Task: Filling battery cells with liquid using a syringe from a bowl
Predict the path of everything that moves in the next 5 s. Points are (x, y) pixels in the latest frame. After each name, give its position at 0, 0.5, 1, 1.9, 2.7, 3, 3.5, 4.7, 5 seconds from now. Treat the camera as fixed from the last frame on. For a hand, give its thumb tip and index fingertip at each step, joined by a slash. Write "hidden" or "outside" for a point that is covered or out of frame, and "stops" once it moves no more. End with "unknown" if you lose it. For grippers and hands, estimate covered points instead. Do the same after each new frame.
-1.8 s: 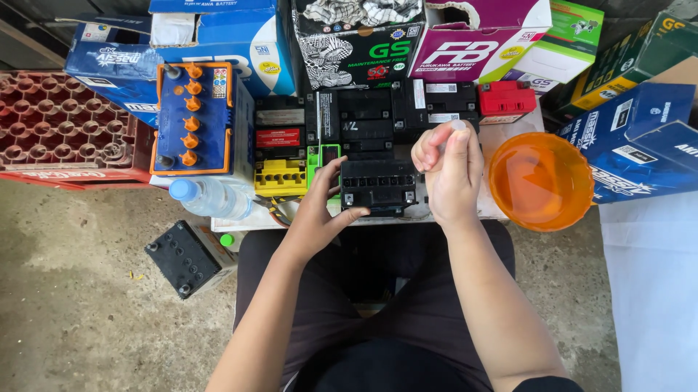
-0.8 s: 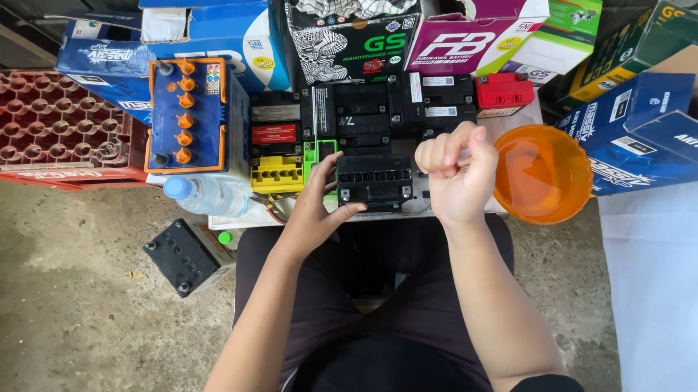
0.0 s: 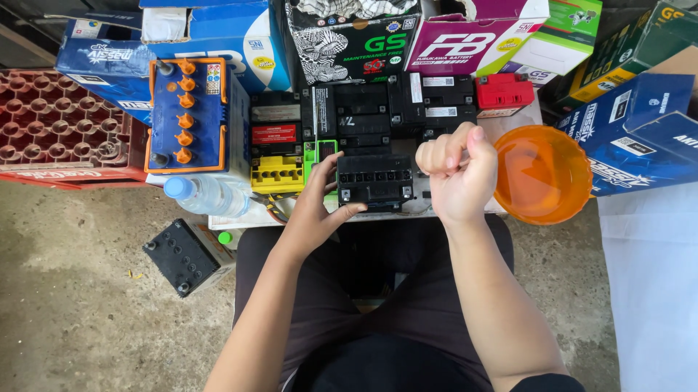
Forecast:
small clear plastic syringe: (461, 159) (457, 158) (458, 158) (477, 160) (557, 195) (562, 190) (532, 222) (531, 211) (542, 207)
left hand: (364, 207)/(341, 152) (365, 208)/(341, 153) (365, 209)/(341, 154) (363, 207)/(339, 153) (398, 268)/(387, 246) (472, 280)/(471, 273) (522, 211)/(527, 232) (546, 203)/(539, 218) (557, 200)/(550, 213)
right hand: (478, 126)/(455, 165) (477, 129)/(443, 132) (474, 128)/(445, 124) (508, 136)/(468, 133) (546, 218)/(555, 201) (539, 214)/(557, 202) (525, 219)/(544, 213) (524, 221)/(526, 218) (527, 219)/(530, 218)

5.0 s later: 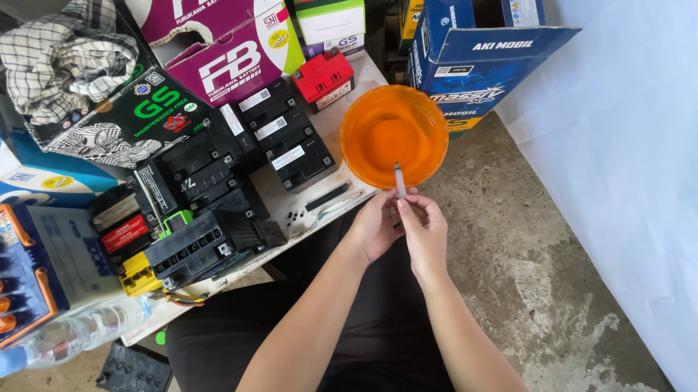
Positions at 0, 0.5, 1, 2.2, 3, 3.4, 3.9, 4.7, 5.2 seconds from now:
left hand: (401, 178)/(403, 193) (395, 183)/(408, 190) (391, 181)/(403, 186) (391, 177)/(401, 179) (386, 179)/(397, 182) stops
right hand: (397, 201)/(403, 196) (393, 203)/(394, 199) (395, 206)/(392, 193) (394, 219)/(391, 196) (392, 225)/(388, 200) (392, 227)/(388, 202) (391, 231)/(387, 205) (393, 235)/(388, 208) (394, 237)/(388, 211)

